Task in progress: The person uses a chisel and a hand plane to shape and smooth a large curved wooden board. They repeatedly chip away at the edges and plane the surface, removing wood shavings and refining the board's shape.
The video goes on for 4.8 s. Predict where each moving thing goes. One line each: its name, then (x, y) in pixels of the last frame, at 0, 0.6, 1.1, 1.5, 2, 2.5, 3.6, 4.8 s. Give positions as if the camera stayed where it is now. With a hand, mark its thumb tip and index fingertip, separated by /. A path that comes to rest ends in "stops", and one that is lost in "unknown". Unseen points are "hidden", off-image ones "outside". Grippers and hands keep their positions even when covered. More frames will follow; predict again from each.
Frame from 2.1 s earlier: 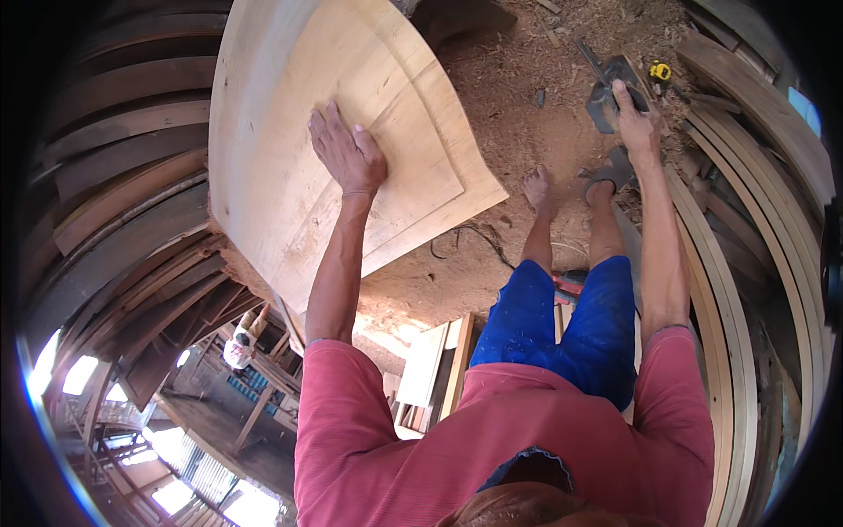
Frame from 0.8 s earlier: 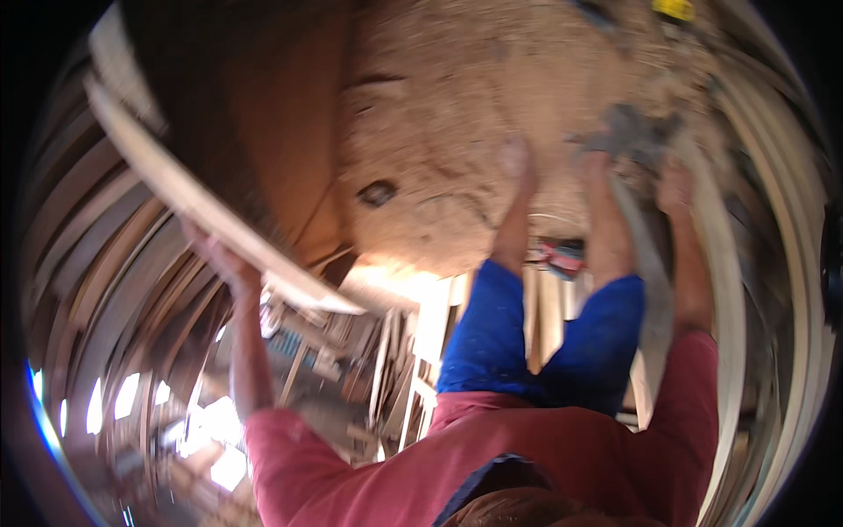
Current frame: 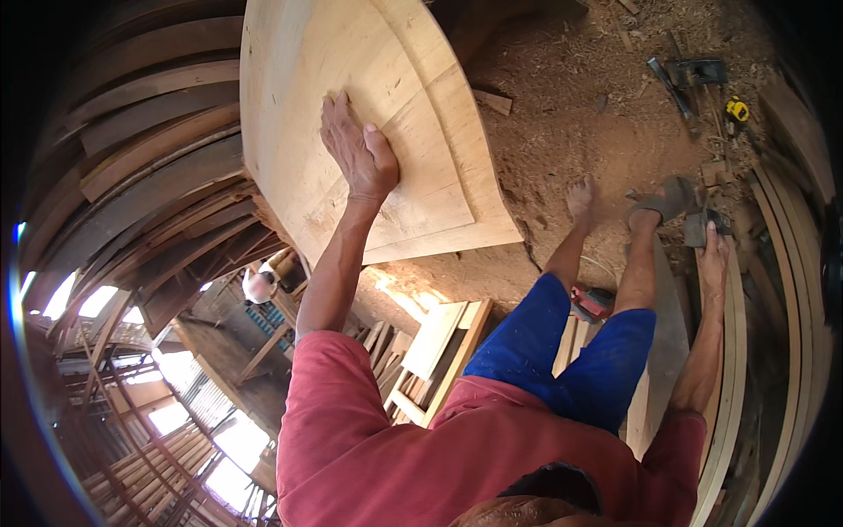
large wooden hand plane with crossbar handle: (705, 229) (510, 167) (489, 158) (469, 82) (488, 126) (504, 179) (500, 111) (680, 234)
left hand: (373, 127)/(341, 94) (409, 112)/(371, 79) (405, 109)/(370, 79) (404, 107)/(370, 77) (403, 107)/(368, 77) (403, 111)/(368, 83) (406, 103)/(371, 73) (506, 190)/(511, 163)
right hand: (708, 225)/(701, 228) (483, 230)/(563, 129) (477, 193)/(503, 112) (470, 144)/(491, 53) (477, 165)/(502, 77) (491, 195)/(511, 113) (487, 161)/(512, 76) (696, 257)/(704, 221)

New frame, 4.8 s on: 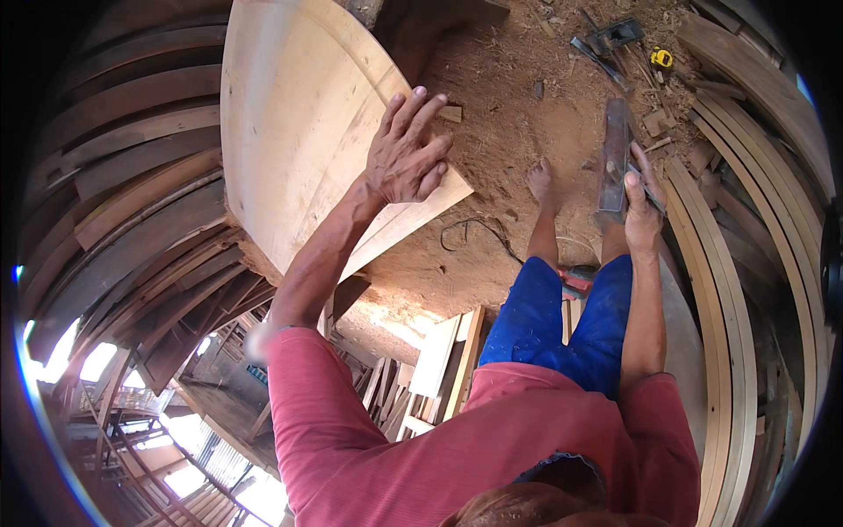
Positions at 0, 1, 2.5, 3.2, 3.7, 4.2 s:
large wooden hand plane with crossbar handle: (615, 161) (622, 138) outside outside (428, 79) (420, 70)
left hand: (451, 160)/(451, 139) (417, 104)/(368, 83) (367, 91)/(322, 98) (367, 83)/(325, 79) (315, 29)/(281, 24) (282, 1)/(277, 4)
right hand: (633, 170)/(637, 146) (640, 212)/(645, 99) (328, 20)/outside outside (429, 131)/(420, 71) (415, 121)/(434, 37)

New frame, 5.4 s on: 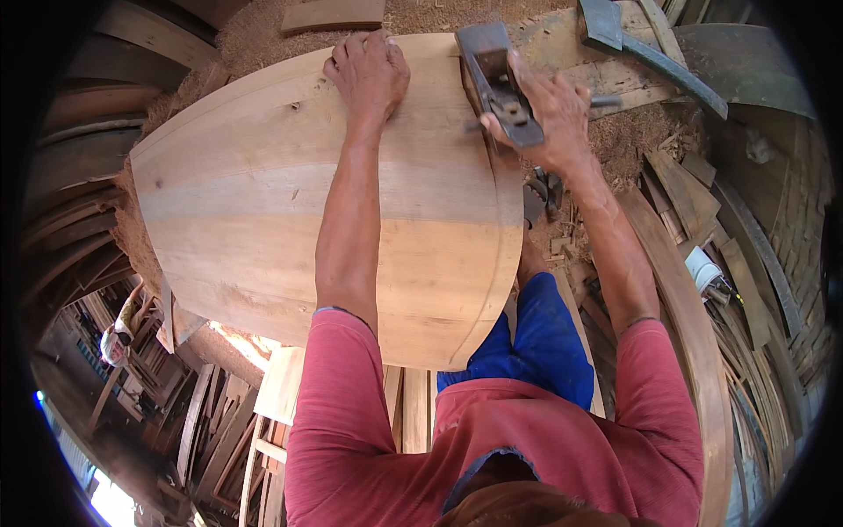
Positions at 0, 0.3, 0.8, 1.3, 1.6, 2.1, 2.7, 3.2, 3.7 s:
large wooden hand plane with crossbar handle: (498, 86) (498, 87) (575, 123) (481, 86) (487, 101) (506, 147) (486, 38) (498, 101) (575, 129)
left hand: (387, 46)/(381, 34) (394, 47)/(386, 35) (460, 60)/(436, 27) (390, 33)/(380, 35) (393, 29)/(383, 33) (382, 31)/(374, 34) (396, 22)/(385, 26) (388, 24)/(377, 25) (385, 28)/(374, 28)
right hand: (488, 130)/(514, 62) (490, 123)/(524, 58) (552, 159)/(584, 94) (475, 133)/(505, 64) (481, 145)/(511, 73) (491, 162)/(515, 95) (475, 85)/(505, 27) (486, 153)/(524, 84) (565, 143)/(579, 61)

